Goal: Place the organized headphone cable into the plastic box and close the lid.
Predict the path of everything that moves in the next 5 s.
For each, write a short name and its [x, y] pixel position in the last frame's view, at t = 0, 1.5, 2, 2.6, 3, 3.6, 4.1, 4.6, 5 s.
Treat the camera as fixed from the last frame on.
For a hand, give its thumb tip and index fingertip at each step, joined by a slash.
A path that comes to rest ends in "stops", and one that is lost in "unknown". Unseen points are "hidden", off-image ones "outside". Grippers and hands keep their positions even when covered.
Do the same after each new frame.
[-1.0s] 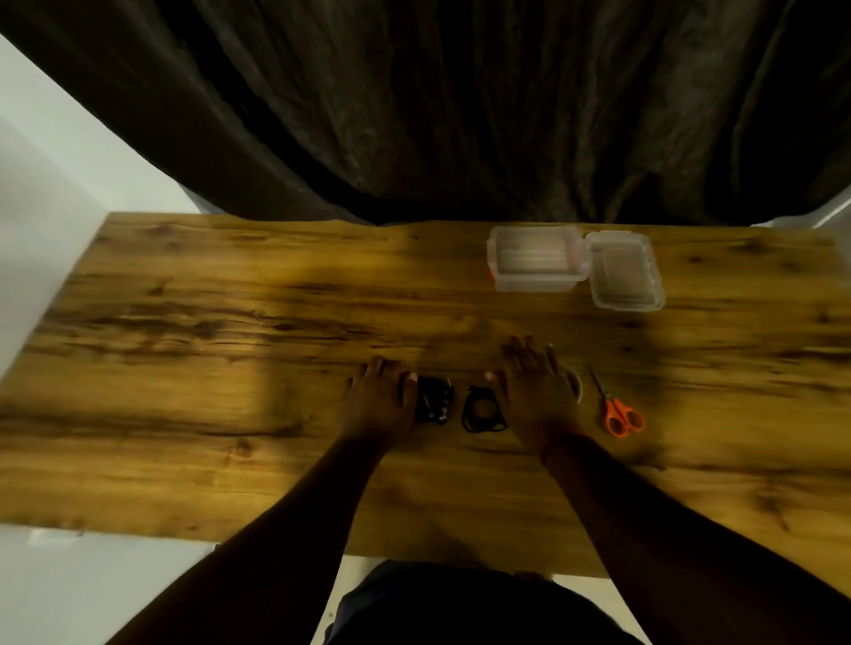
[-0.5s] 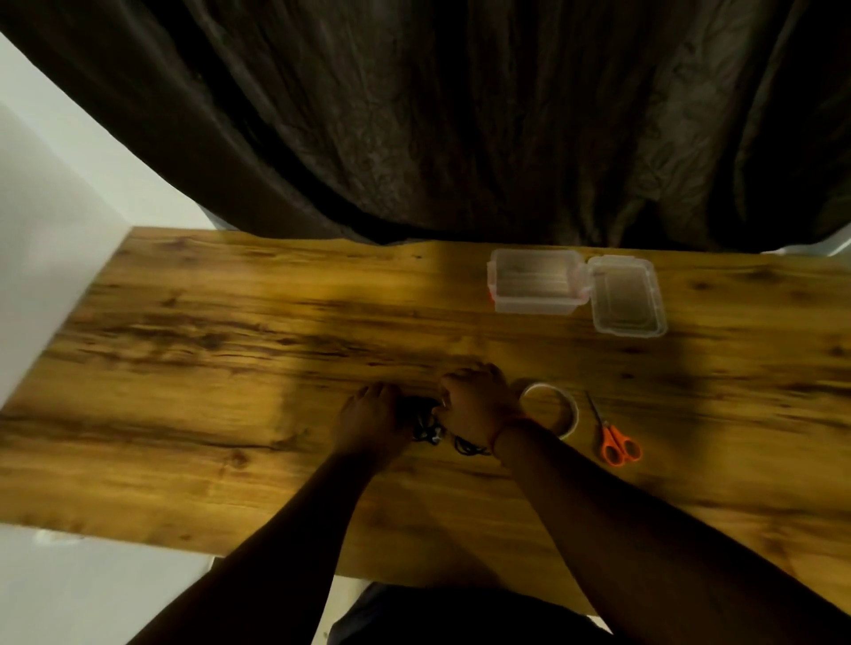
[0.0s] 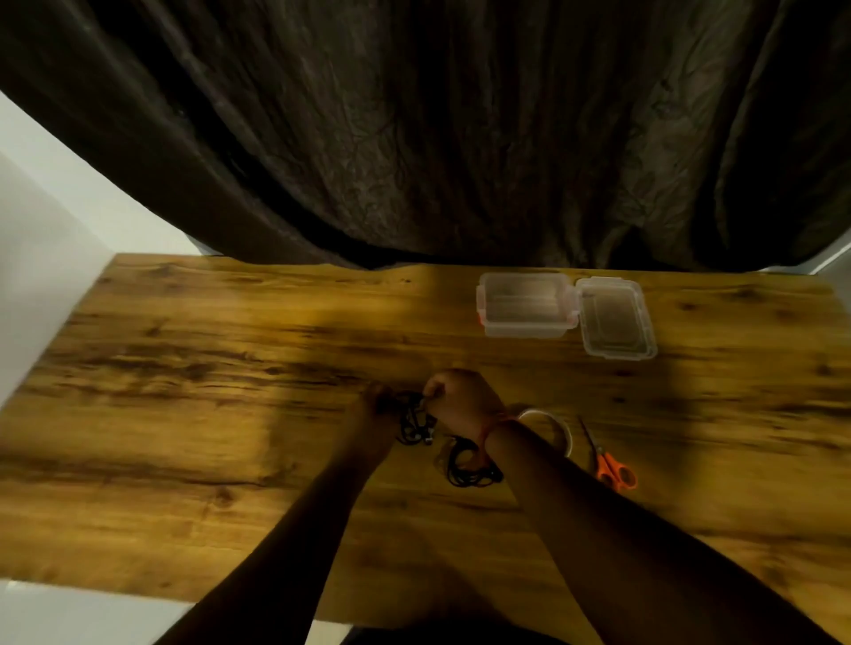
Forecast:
coiled black earphone cable: [414, 418] [505, 307] stops
coiled black cable: [471, 464] [471, 464] [463, 464] [501, 362] [543, 299] [534, 309] [544, 311] stops
left hand: [395, 407]/[399, 408] [452, 323]/[451, 323] [450, 454]/[444, 446] [490, 362]/[490, 348] [520, 283]/[521, 295] [513, 312]/[505, 302] [521, 303]/[521, 295] [476, 315]/[468, 305] [463, 326]/[460, 320]
right hand: [427, 398]/[423, 399] [519, 301]/[522, 280] [472, 451]/[468, 427] [511, 350]/[518, 347] [544, 290]/[559, 271] [550, 301]/[551, 285] [576, 292]/[578, 286] [609, 368]/[615, 348] [617, 387]/[613, 355]

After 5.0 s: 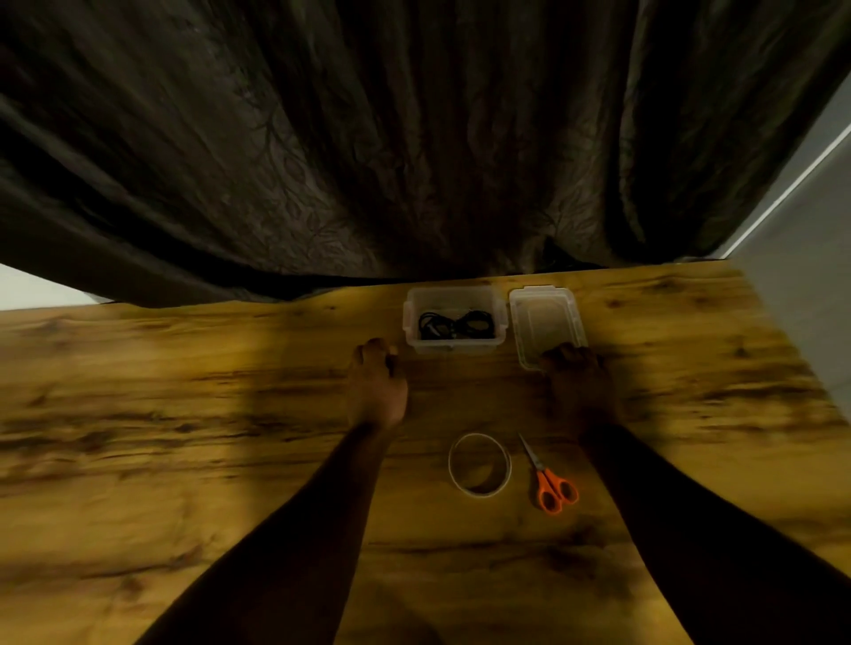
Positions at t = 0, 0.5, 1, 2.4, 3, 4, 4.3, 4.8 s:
clear plastic lid: [547, 326] [549, 302] [449, 288] [455, 312] stops
roll of tape: [479, 464] [479, 464] [479, 464] [479, 464] [479, 464] [485, 452] [538, 406] [532, 320]
orange-handled scissors: [548, 481] [548, 481] [548, 481] [548, 481] [548, 481] [560, 473] [604, 422] [590, 329]
left hand: [388, 354]/[386, 347] [397, 345]/[402, 340] [395, 307]/[394, 290] [408, 310]/[402, 310] [412, 314]/[405, 312] [509, 529]/[503, 476] [563, 458]/[562, 412] [568, 361]/[552, 324]
right hand: [552, 396]/[546, 363] [575, 333]/[572, 331] [522, 282]/[514, 279] [505, 314]/[500, 315] [502, 315]/[505, 304] [546, 501]/[542, 462] [594, 434]/[592, 405] [588, 351]/[584, 335]

